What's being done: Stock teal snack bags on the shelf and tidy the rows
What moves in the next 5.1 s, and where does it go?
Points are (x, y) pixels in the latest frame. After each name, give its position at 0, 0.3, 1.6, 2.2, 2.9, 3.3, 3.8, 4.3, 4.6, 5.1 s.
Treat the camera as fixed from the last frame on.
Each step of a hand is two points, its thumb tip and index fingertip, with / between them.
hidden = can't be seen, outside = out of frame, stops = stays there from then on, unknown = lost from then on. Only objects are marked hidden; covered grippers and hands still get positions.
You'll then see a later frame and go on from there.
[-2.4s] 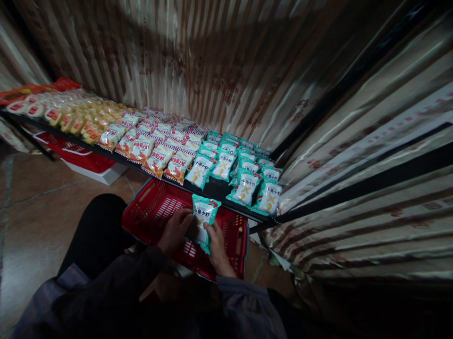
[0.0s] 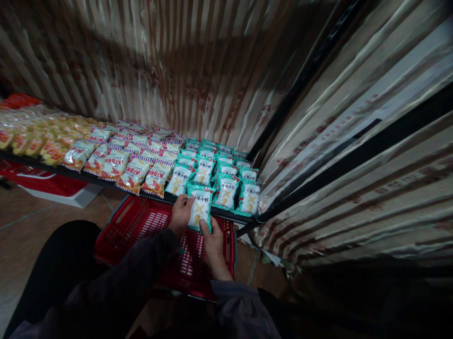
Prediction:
teal snack bag: (200, 208) (201, 205) (206, 198) (203, 190) (203, 185) (205, 185) stops
left hand: (195, 196)/(191, 199) (195, 191)/(194, 194) (199, 190)/(197, 189) (202, 193)/(193, 180) (202, 189)/(195, 176) (203, 189)/(197, 175) (204, 190)/(199, 176) (205, 191)/(203, 177) (206, 192)/(204, 178) (207, 193)/(207, 178)
right hand: (201, 219)/(203, 213) (200, 221)/(207, 210) (203, 213)/(210, 201) (204, 206)/(212, 197) (206, 206)/(205, 197) (212, 204)/(212, 192) (223, 196)/(229, 185) stops

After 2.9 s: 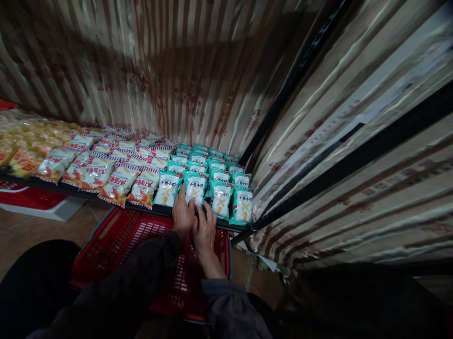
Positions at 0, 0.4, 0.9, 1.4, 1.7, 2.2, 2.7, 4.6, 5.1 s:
left hand: (193, 198)/(185, 184) (194, 197)/(188, 183) (195, 198)/(190, 183) (197, 199)/(194, 184) (197, 200)/(195, 185) (199, 201)/(199, 186) (199, 205)/(199, 189) (175, 245)/(175, 238) (177, 242)/(176, 236)
right hand: (197, 216)/(196, 205) (204, 214)/(204, 201) (215, 204)/(221, 192) stops

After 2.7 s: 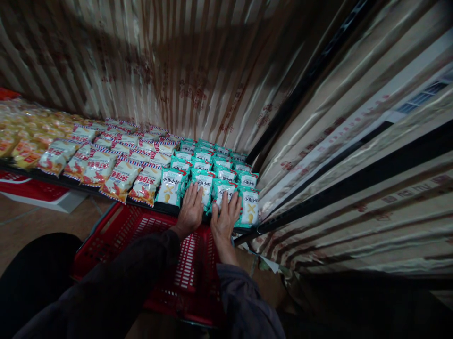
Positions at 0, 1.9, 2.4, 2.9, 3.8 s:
teal snack bag: hidden hidden (171, 248) (168, 253) (165, 259)
left hand: (202, 205)/(203, 188) (177, 244)/(177, 237) (178, 241)/(178, 235) (171, 245)/(171, 240) (159, 230)/(162, 232)

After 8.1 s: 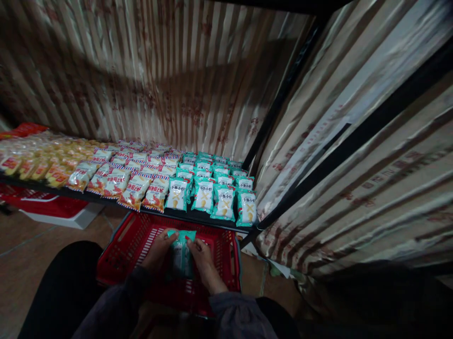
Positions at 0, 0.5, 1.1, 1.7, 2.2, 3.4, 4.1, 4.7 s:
teal snack bag: (181, 251) (193, 245) (186, 233) (184, 234) (186, 238) (190, 242) (191, 242) (195, 230)
left hand: (180, 233)/(179, 234) (191, 247)/(192, 236) (188, 235)/(184, 228) (181, 235)/(182, 232) (190, 243)/(182, 237) (183, 219)/(179, 216) (190, 220)/(187, 221) (192, 208)/(191, 210)
right hand: (189, 240)/(185, 242) (200, 233)/(196, 237) (196, 237)/(195, 231) (194, 238)/(196, 234) (198, 241)/(194, 242) (196, 246)/(195, 230) (197, 244)/(194, 235) (202, 242)/(200, 229)

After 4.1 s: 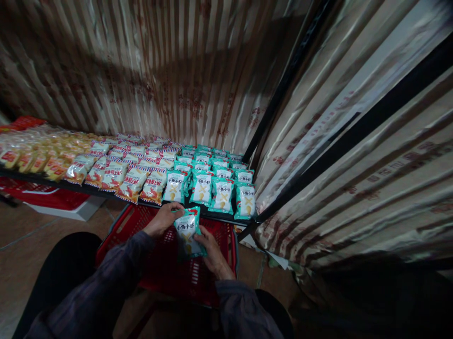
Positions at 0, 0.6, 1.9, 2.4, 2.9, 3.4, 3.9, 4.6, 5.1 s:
teal snack bag: (188, 234) (192, 222) (201, 210) (203, 206) (203, 202) (202, 197) stops
left hand: (186, 211)/(184, 213) (189, 201)/(188, 203) (197, 189)/(199, 187) (196, 194)/(194, 183) (200, 215)/(205, 203) (203, 212)/(208, 200) (201, 208)/(207, 198) stops
right hand: (194, 235)/(191, 227) (199, 233)/(198, 221) (204, 222)/(207, 212) (205, 218)/(209, 209) (206, 215)/(210, 206) (205, 211)/(209, 204) (207, 211)/(211, 202) (220, 203)/(232, 194) (219, 203)/(230, 191)

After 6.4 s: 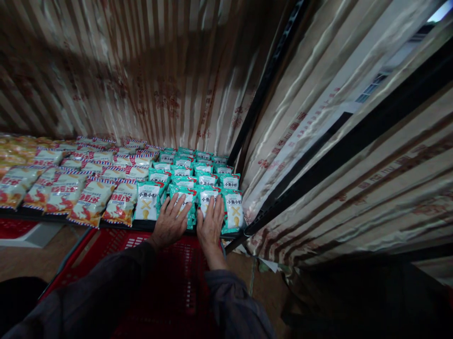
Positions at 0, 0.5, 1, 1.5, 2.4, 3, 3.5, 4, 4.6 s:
left hand: (184, 217)/(192, 204) (185, 218)/(191, 205) (189, 222)/(195, 211) (201, 234)/(209, 222) (204, 224)/(212, 215) (203, 223)/(212, 210) (203, 224)/(212, 213) (202, 223)/(210, 211) (192, 226)/(198, 212)
right hand: (200, 211)/(212, 196) (201, 212)/(212, 198) (202, 214)/(212, 199) (224, 215)/(233, 201) (229, 208)/(241, 198) (215, 210)/(225, 196) (219, 209)/(229, 196) (211, 211)/(217, 197) (214, 208)/(218, 195)

